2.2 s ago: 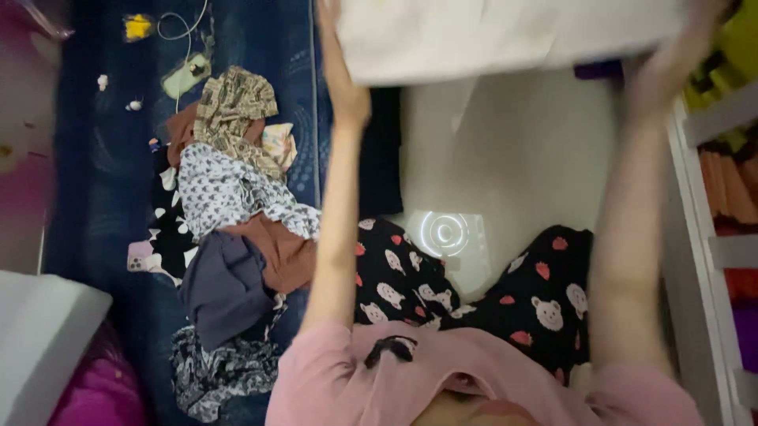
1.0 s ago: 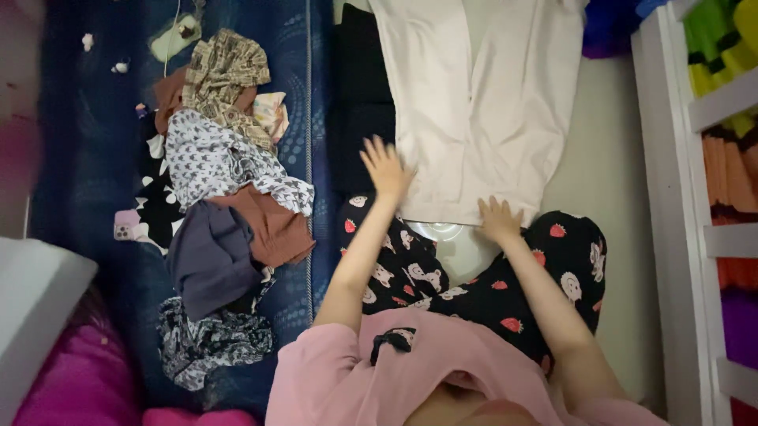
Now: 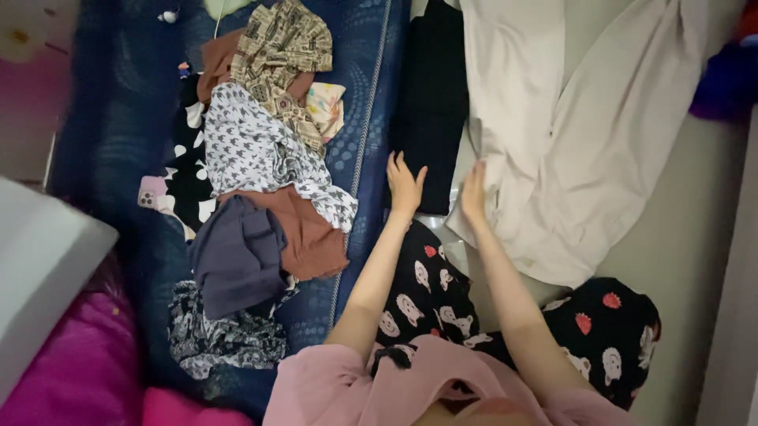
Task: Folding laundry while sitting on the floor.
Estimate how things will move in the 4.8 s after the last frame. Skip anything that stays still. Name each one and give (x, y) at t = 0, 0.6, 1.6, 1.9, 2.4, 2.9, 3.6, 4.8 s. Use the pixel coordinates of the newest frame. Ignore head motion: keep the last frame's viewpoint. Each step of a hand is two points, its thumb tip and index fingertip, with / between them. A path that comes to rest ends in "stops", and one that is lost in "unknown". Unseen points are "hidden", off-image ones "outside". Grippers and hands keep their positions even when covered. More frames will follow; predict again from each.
dark-topped stack of folded clothes: (426, 163) (429, 172) (462, 167) (454, 169) (455, 173) (355, 182) (282, 330) (269, 347)
left hand: (425, 168)/(398, 151) (427, 167)/(392, 154) (445, 172)/(441, 136) (437, 173)/(406, 152) (435, 171)/(437, 175) (339, 198)/(338, 185) (285, 351)/(268, 351) (351, 252)/(316, 235)
right hand: (470, 171)/(477, 160) (439, 162)/(465, 160) (483, 185)/(488, 202) (464, 170)/(490, 158) (469, 170)/(479, 166) (384, 163)/(401, 150) (282, 315)/(283, 282) (356, 230)/(343, 204)

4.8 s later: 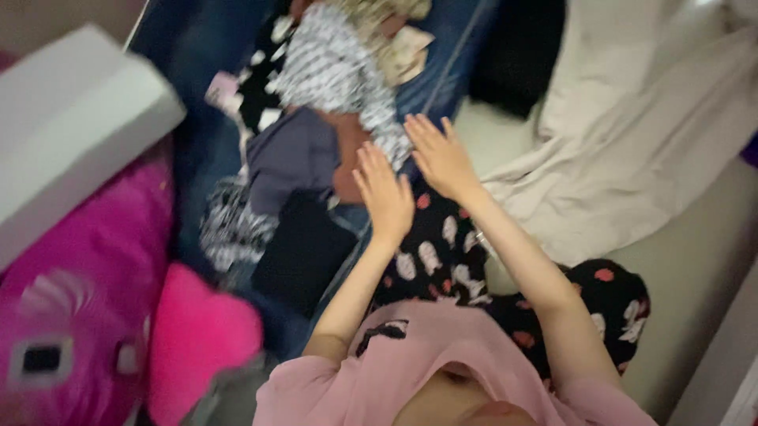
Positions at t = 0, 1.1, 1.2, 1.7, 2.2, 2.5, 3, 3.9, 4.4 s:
folded black garment: (521, 53) (487, 79) (492, 80) (470, 96) (340, 185) (290, 233) (372, 123) (366, 135) (365, 137)
left hand: (402, 176)/(373, 148) (491, 86)/(438, 99) (488, 89)/(440, 108) (452, 125)/(396, 122) (314, 233)/(265, 230) (268, 278)/(223, 278) (347, 167)/(302, 172) (380, 141)/(350, 125) (398, 148)/(355, 129)
right hand: (414, 155)/(408, 124) (502, 55)/(520, 40) (507, 55)/(524, 41) (494, 68)/(507, 48) (355, 156)/(383, 142) (288, 205)/(291, 180) (385, 84)/(402, 68) (392, 123)/(387, 92) (387, 119)/(399, 84)

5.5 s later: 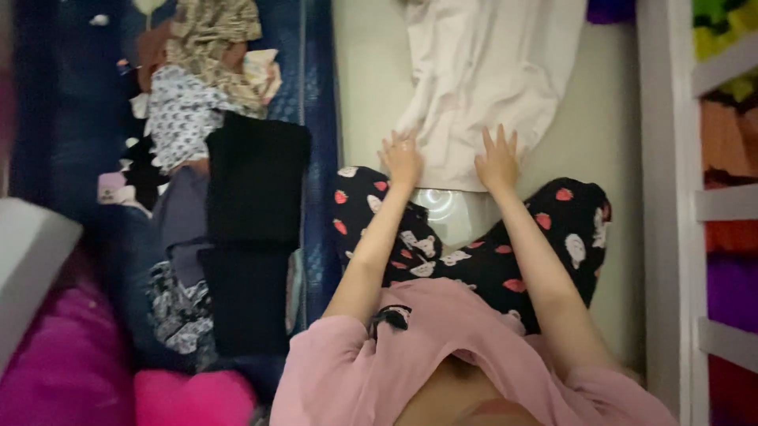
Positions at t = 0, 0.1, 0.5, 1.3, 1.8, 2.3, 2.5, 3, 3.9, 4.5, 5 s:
cream trousers: (486, 77) (487, 79) (481, 83) (462, 79) (450, 55) (448, 16) (453, 15) outside outside outside (458, 12)
left hand: (414, 151)/(411, 129) (401, 152)/(405, 129) (389, 159)/(390, 137) (432, 201)/(425, 162) (485, 116)/(476, 83) (493, 56)/(492, 26) outside outside outside outside (494, 20)/outside
right hand: (476, 157)/(486, 121) (484, 169)/(509, 141) (527, 153)/(544, 136) (470, 190)/(463, 181) (496, 99)/(505, 73) outside outside outside outside outside (568, 46)/(588, 34)

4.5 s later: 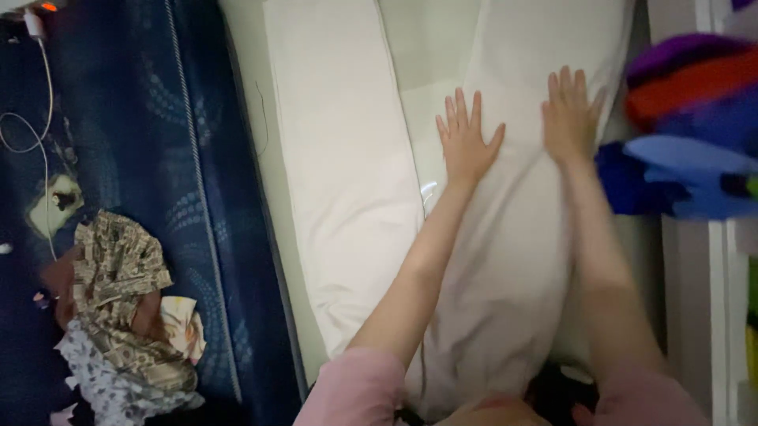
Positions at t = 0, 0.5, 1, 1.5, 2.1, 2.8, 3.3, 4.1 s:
cream trousers: (426, 207) (427, 222) (430, 247) (426, 277) (436, 275) (444, 289) (431, 306) (436, 306)
left hand: (502, 125)/(474, 90) (483, 183)/(479, 147) (491, 359)/(491, 323) (412, 345)/(378, 322) (364, 326)/(331, 310) (412, 367)/(383, 331) (419, 367)/(418, 347) (386, 371)/(375, 344)
right hand: (545, 103)/(558, 70) (579, 218)/(604, 201) (467, 332)/(473, 307) (469, 361)/(475, 335) (487, 370)/(530, 357) (461, 386)/(492, 367) (408, 421)/(433, 396) (463, 398)/(501, 372)

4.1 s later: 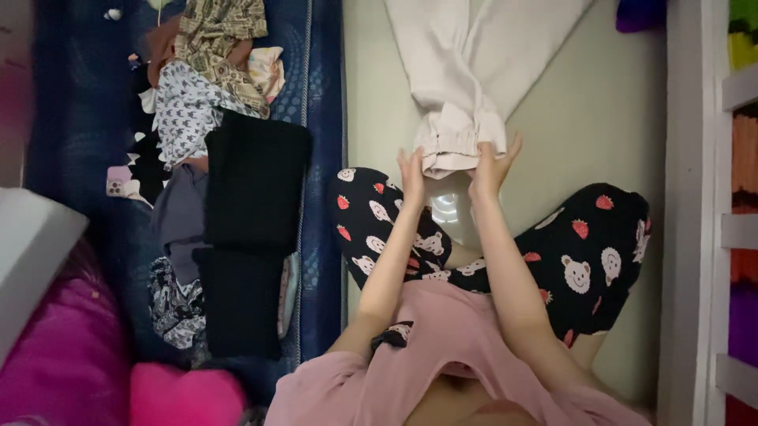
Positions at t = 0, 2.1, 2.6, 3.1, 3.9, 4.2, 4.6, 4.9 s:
cream trousers: (468, 65) hidden (476, 55) (467, 83) (472, 65) (476, 56) (476, 63) (481, 57)

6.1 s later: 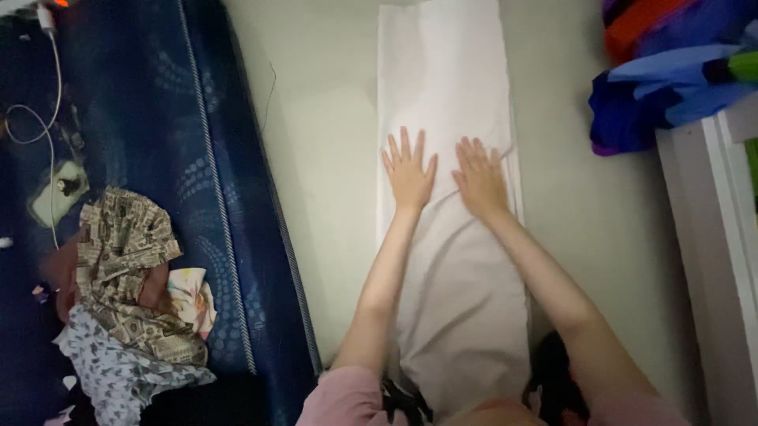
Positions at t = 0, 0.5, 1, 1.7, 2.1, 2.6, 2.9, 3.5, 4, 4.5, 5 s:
cream trousers: (452, 195) (449, 206) (448, 228) (451, 246) (449, 252) (452, 257) (451, 267) (451, 257) stops
left hand: (436, 156)/(421, 129) (429, 150)/(413, 124) (399, 150)/(382, 127) (424, 275)/(397, 254) (435, 305)/(412, 281) outside/(496, 371) outside/(490, 392) (456, 315)/(435, 288) (450, 313)/(432, 284) (383, 339)/(427, 327) (410, 370)/(440, 369)
right hand: (451, 174)/(456, 143) (502, 191)/(511, 199) (527, 216)/(536, 207) (506, 299)/(520, 289) (516, 288)/(519, 289) (494, 314)/(497, 306) (504, 321)/(517, 314) (468, 311)/(475, 284) (466, 304)/(474, 276) (528, 343)/(476, 339) (486, 382)/(461, 365)

